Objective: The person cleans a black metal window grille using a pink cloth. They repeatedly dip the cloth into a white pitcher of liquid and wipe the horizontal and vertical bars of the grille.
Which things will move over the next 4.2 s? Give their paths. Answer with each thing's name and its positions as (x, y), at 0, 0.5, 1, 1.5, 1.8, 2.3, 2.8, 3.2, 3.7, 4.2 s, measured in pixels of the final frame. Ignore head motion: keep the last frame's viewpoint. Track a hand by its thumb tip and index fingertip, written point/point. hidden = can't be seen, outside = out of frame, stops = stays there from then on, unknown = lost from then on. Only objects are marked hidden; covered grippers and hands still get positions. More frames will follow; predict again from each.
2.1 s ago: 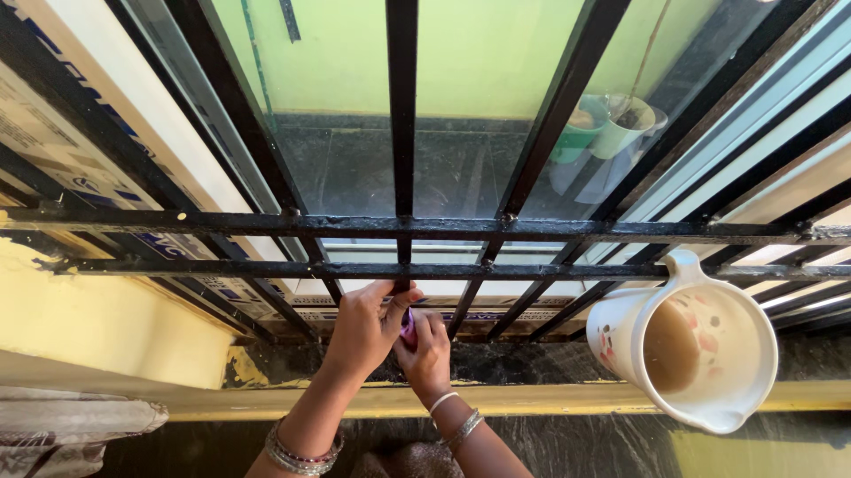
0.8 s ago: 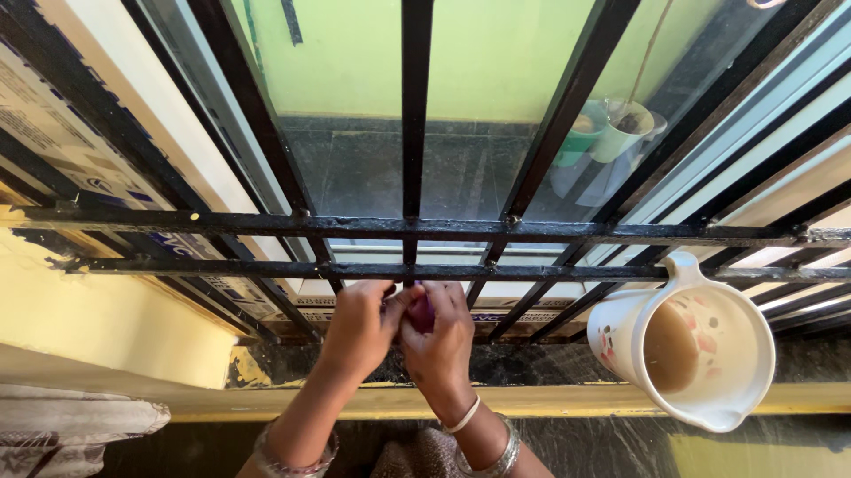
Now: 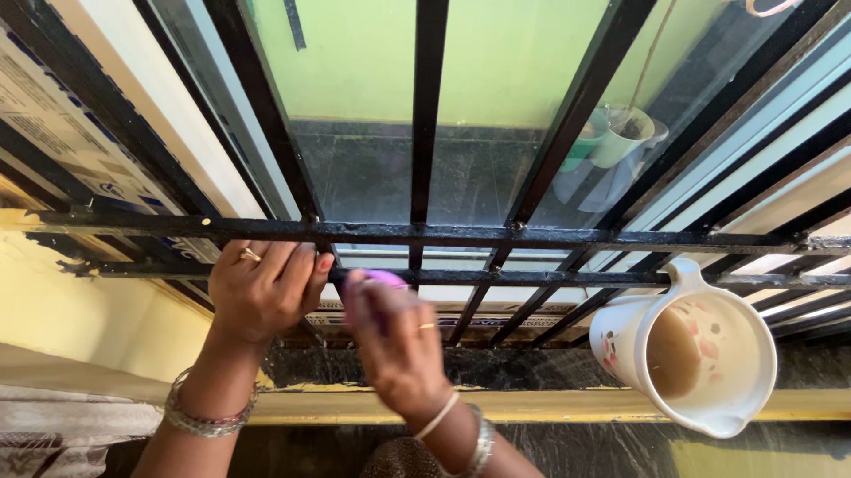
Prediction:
pink cloth: (378, 287) (358, 307) (355, 302) (369, 339) (362, 342) hidden hidden hidden hidden hidden
left hand: (330, 252)/(304, 259) (352, 271)/(304, 281) (354, 268)/(305, 283) (354, 271)/(304, 284) (351, 270)/(304, 282) (348, 271)/(301, 283) (337, 277)/(305, 280) stops
right hand: (346, 296)/(349, 271) (356, 338)/(336, 311) (354, 330)/(338, 308) (370, 365)/(350, 339) (363, 360)/(351, 341) (370, 359)/(374, 358) (292, 364)/(282, 349) (308, 362)/(295, 345) (294, 375)/(287, 360) (232, 360)/(226, 348)

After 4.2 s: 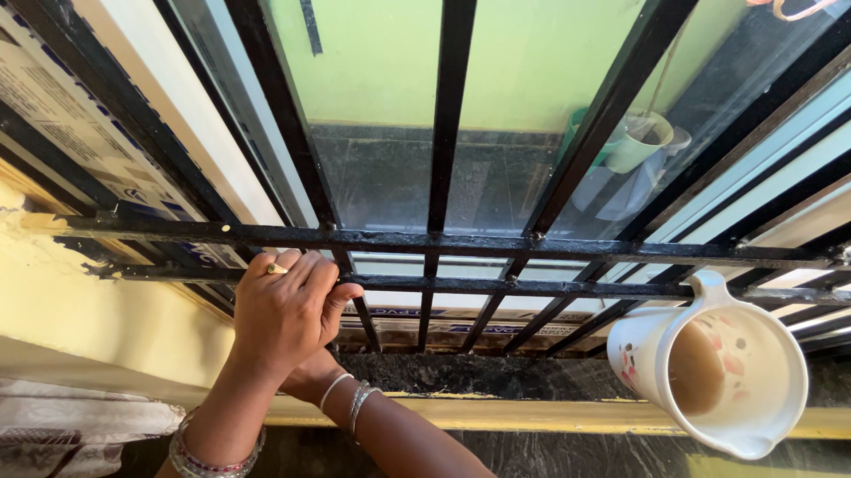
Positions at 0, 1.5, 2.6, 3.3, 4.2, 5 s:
pink cloth: hidden (364, 269) (306, 332) (253, 214) (518, 232) (601, 246)
left hand: (361, 277)/(327, 283) (282, 310)/(281, 287) (258, 359)/(235, 314) (166, 240)/(149, 219) (490, 267)/(492, 240) (575, 265)/(565, 256)
right hand: (250, 359)/(244, 347) (337, 309)/(328, 275) (360, 349)/(375, 328) (234, 274)/(200, 222) (519, 265)/(517, 240) (600, 268)/(597, 248)

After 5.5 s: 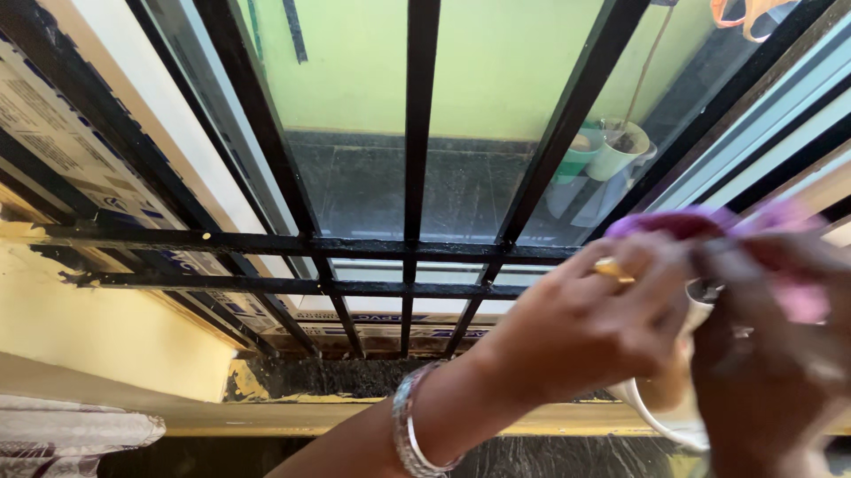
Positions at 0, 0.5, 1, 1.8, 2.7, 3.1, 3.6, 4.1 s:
pink cloth: (725, 232) (710, 230) (669, 356) (670, 388) hidden hidden hidden (655, 396)
white plastic pitcher: (669, 378) (669, 378) (669, 378) (669, 378) (687, 373) stops
left hand: (665, 284)/(656, 277) (682, 282)/(675, 277) (562, 280)/(561, 251) (563, 282)/(560, 253) (645, 373)/(658, 357) (653, 378)/(650, 369) (658, 384)/(688, 345) (663, 402)/(664, 346)
right hand: (696, 281)/(686, 262) (714, 264)/(711, 244) (687, 390)/(692, 384) (682, 377)/(698, 371) (634, 388)/(633, 376) (619, 400)/(616, 346) (615, 386)/(608, 356) (631, 359)/(630, 352)

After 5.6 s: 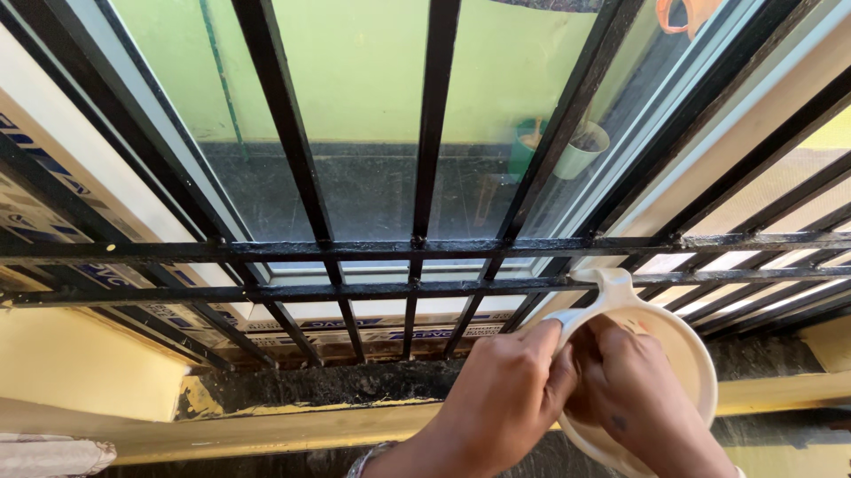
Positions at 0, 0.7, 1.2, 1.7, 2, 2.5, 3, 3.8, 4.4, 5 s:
pink cloth: hidden hidden (528, 327) (522, 332) (565, 327) (453, 315) (368, 329) (287, 176) (324, 224) (446, 226)
white plastic pitcher: (625, 374) (562, 373) (547, 355) stops
left hand: (572, 362)/(553, 358) (498, 352)/(484, 352) (505, 333)/(491, 323) (504, 334)/(479, 319) (507, 354)/(492, 312) (417, 328)/(420, 305) (315, 313)/(318, 296) (264, 228)/(252, 201) (291, 261)/(287, 253) (424, 253)/(416, 240)
right hand: (576, 345)/(585, 346) (511, 339)/(522, 355) (507, 328)/(530, 346) (512, 337)/(525, 346) (538, 340)/(564, 331) (452, 345)/(455, 292) (401, 304)/(411, 301) (296, 228)/(279, 185) (322, 288)/(300, 257) (448, 281)/(438, 239)

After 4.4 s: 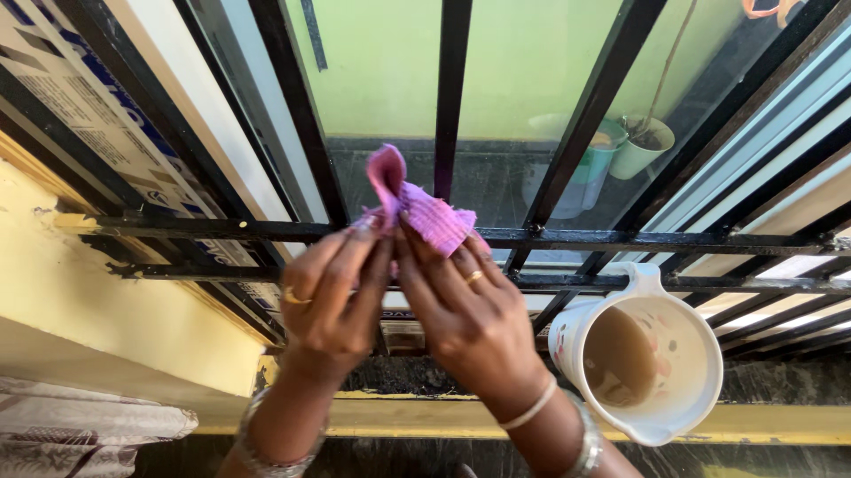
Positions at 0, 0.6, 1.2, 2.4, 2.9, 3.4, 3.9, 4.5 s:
pink cloth: (419, 212) (538, 221) (331, 216) (446, 267) (449, 268) (426, 297) (435, 282) (434, 301)
left hand: (384, 245)/(382, 238) (513, 246)/(506, 232) (296, 248)/(277, 230) (412, 300)/(410, 291) (428, 301)/(424, 291) (412, 329)/(413, 312) (422, 308)/(417, 289) (432, 311)/(431, 290)
right hand: (415, 272)/(398, 241) (535, 275)/(528, 233) (301, 279)/(291, 252) (449, 313)/(442, 268) (448, 322)/(445, 284) (422, 324)/(427, 307) (435, 312)/(438, 301) (436, 318)/(447, 287)

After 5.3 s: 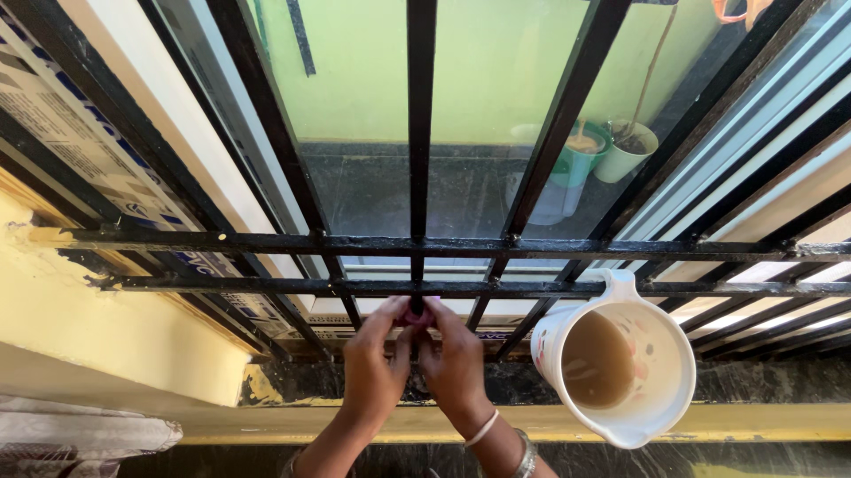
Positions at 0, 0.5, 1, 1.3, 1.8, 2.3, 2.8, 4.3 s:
pink cloth: (416, 316) (411, 253) (492, 249) (372, 246) (444, 243) (335, 248) (495, 225) (518, 238)
left hand: (404, 332)/(406, 301) (412, 316)/(406, 293) (489, 312)/(494, 283) (387, 281)/(372, 270) (445, 287)/(446, 267) (352, 280)/(341, 265) (501, 287)/(512, 250) (517, 288)/(526, 262)
right hand: (420, 332)/(425, 302) (415, 306)/(428, 275) (499, 287)/(523, 251) (395, 297)/(384, 254) (458, 274)/(467, 236) (356, 293)/(344, 257) (499, 265)/(521, 242) (532, 291)/(534, 263)

